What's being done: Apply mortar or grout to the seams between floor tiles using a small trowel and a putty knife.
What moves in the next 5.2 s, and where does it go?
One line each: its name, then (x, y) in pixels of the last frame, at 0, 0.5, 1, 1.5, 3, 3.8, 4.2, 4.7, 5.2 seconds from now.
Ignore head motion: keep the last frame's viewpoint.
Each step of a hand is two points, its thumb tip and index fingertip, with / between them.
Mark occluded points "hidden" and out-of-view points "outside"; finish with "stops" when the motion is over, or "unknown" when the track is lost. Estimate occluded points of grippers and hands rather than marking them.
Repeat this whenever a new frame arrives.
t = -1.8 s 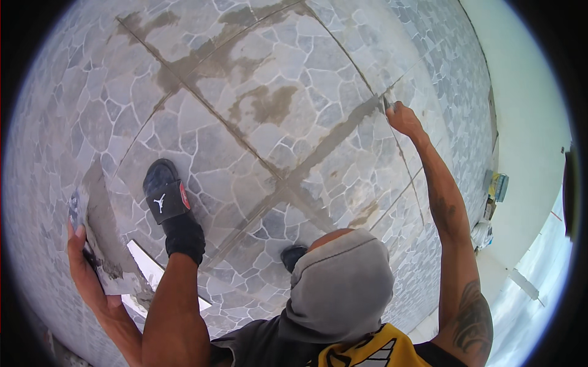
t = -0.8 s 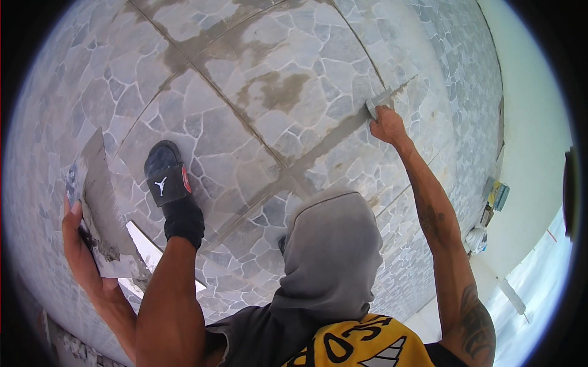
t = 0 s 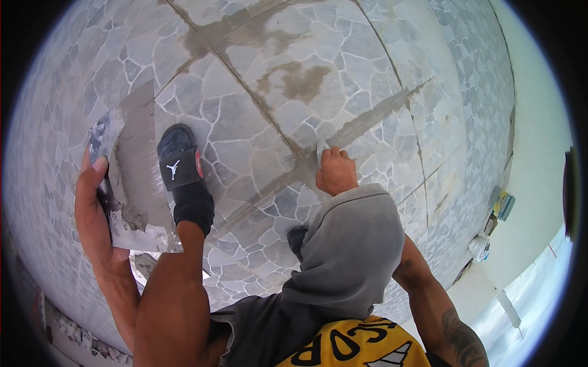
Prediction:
wide metal putty knife with blue grip: (133, 174) (206, 129) (226, 105) (219, 104) (175, 137) (175, 147) (188, 144) (213, 146) (227, 147)
small gray trowel blade: (322, 150) (318, 146) (312, 93) (268, 121) (335, 141) (373, 119) (327, 164) (348, 152) (339, 153)
left hand: (96, 158)/(108, 137) (176, 110)/(185, 98) (200, 97)/(213, 84) (195, 90)/(206, 66) (139, 126)/(140, 107) (139, 135)/(141, 118) (157, 131)/(154, 116) (189, 131)/(195, 113) (203, 135)/(208, 120)
right hand: (323, 170)/(329, 160) (328, 154)/(320, 144) (320, 129)/(316, 77) (291, 142)/(264, 110) (336, 158)/(341, 146) (372, 131)/(375, 122) (333, 177)/(327, 166) (363, 153)/(350, 142) (351, 157)/(339, 141)

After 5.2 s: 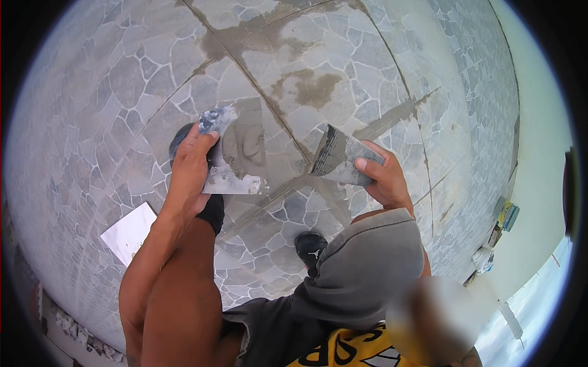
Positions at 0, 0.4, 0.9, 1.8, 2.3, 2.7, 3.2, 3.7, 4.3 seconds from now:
wide metal putty knife with blue grip: (234, 149) (232, 147) (215, 133) (197, 142) (215, 162) (215, 172) (220, 147) (226, 121) (192, 158)
small gray trowel blade: (345, 157) (332, 146) (296, 119) (299, 130) (326, 159) (325, 142) (335, 138) (356, 165) (326, 152)
left hand: (211, 135)/(216, 121) (211, 129)/(221, 115) (191, 120)/(200, 103) (167, 131)/(176, 117) (176, 137)/(187, 124) (173, 148)/(183, 139) (91, 157)/(103, 149) (200, 101)/(212, 97) (177, 151)/(185, 143)
right hand: (356, 160)/(344, 146) (351, 160)/(336, 135) (332, 121)/(305, 93) (324, 141)/(309, 116) (349, 151)/(318, 151) (346, 138)/(318, 130) (362, 130)/(330, 122) (379, 167)/(352, 143) (344, 163)/(314, 138)

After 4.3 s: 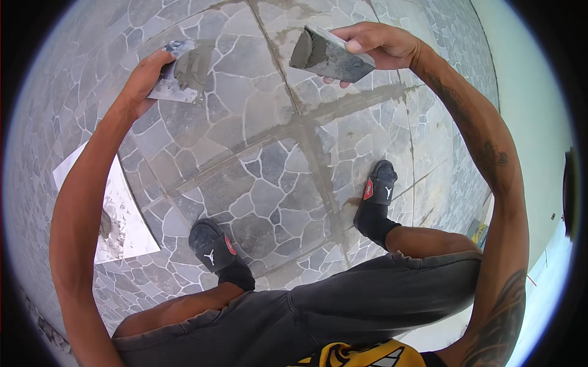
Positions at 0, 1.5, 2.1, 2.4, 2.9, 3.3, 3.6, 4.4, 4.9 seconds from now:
wide metal putty knife with blue grip: (182, 72) (199, 96) (202, 99) (220, 89) (218, 92) (216, 92) (213, 97) (212, 102) (218, 95)
small gray trowel blade: (329, 55) (321, 93) (295, 102) (294, 101) (299, 90) (293, 82) (288, 75) (280, 82) (295, 103)
left hand: (173, 56)/(181, 57) (189, 81)/(196, 78) (189, 80)/(194, 79) (209, 72)/(210, 68) (206, 72)/(213, 72) (208, 75)/(211, 70) (201, 78)/(209, 78) (201, 83)/(209, 82) (209, 77)/(217, 77)
right hand: (351, 51)/(316, 53) (344, 106)/(321, 88) (317, 103)/(299, 99) (316, 101)/(306, 98) (318, 86)/(303, 82) (311, 78)/(294, 76) (308, 68)/(288, 66) (305, 77)/(285, 75) (316, 102)/(304, 98)

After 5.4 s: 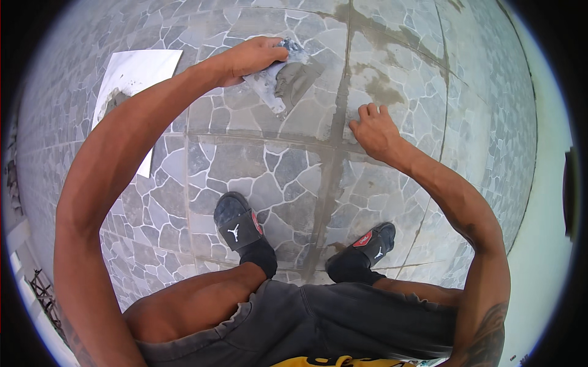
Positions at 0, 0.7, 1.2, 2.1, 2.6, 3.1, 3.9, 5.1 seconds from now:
wide metal putty knife with blue grip: (284, 77) (286, 80) (283, 80) (283, 79) (278, 77) (285, 72) (272, 64) (263, 72)
small gray trowel blade: (351, 128) (348, 125) (358, 87) (352, 68) (369, 59) (328, 70) (354, 49) (358, 35)
left hand: (287, 60)/(296, 63) (287, 60)/(296, 62) (287, 58)/(291, 64) (284, 59)/(291, 64) (277, 58)/(286, 60) (291, 50)/(299, 54) (269, 42)/(275, 46) (261, 54)/(268, 56)
right hand: (367, 136)/(358, 127) (367, 130)/(352, 118) (379, 97)/(362, 84) (369, 74)/(354, 64) (382, 65)/(370, 55) (354, 88)/(329, 56) (374, 58)/(356, 42) (374, 40)/(357, 29)

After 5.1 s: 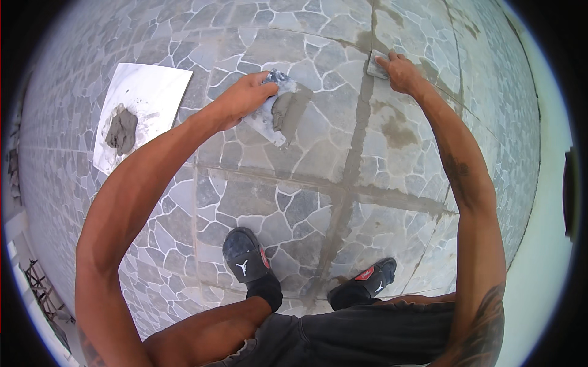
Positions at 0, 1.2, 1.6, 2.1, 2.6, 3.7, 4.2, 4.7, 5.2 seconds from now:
wide metal putty knife with blue grip: (279, 108) (279, 107) (283, 102) (312, 88) (322, 89) (427, 81) (453, 78) (397, 63) (397, 62)
small gray trowel blade: (378, 64) (375, 52) (369, 45) (357, 113) (339, 180) (471, 131) (454, 139) (479, 122) (458, 127)
left hand: (278, 88)/(285, 89) (276, 88)/(284, 88) (282, 82)/(287, 81) (311, 67)/(315, 72) (320, 67)/(323, 72) (421, 55)/(426, 58) (440, 43)/(445, 49) (383, 34)/(393, 35) (389, 31)/(395, 34)
right hand: (393, 71)/(377, 57) (388, 58)/(388, 55) (385, 53)/(376, 46) (375, 127)/(371, 118) (354, 202)/(350, 189) (465, 167)/(494, 141) (454, 156)/(463, 128) (493, 151)/(487, 121) (474, 157)/(468, 128)

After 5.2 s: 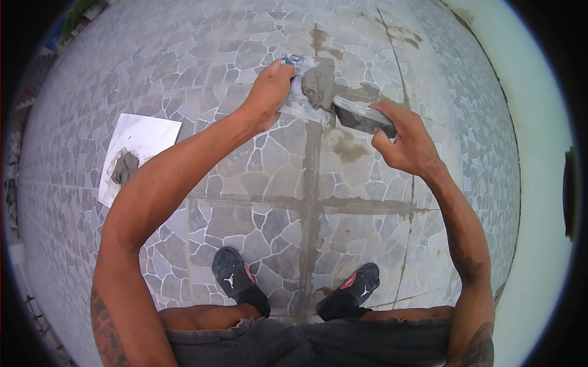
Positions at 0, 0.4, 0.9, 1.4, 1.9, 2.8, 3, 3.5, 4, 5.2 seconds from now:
wide metal putty knife with blue grip: (308, 90) (269, 69) (251, 92) (280, 89) (262, 91) (285, 74) (260, 77) (197, 119) (215, 106) (210, 119)
small gray trowel blade: (362, 117) (343, 113) (322, 93) (315, 219) (314, 88) (332, 168) (349, 122) (301, 83) (270, 66) (307, 77)
left hand: (296, 71)/(303, 71) (252, 57)/(258, 58) (234, 80)/(239, 84) (263, 71)/(271, 74) (244, 78)/(248, 80) (277, 63)/(285, 64) (252, 66)/(259, 67) (184, 108)/(192, 106) (203, 89)/(211, 87) (199, 98)/(203, 95)
right hand: (383, 133)/(372, 115) (354, 117)/(351, 108) (332, 99)/(329, 95) (332, 215)/(328, 211) (321, 87)/(319, 82) (339, 167)/(337, 162) (356, 119)/(352, 116) (305, 76)/(302, 78) (290, 71)/(277, 62) (315, 79)/(314, 73)

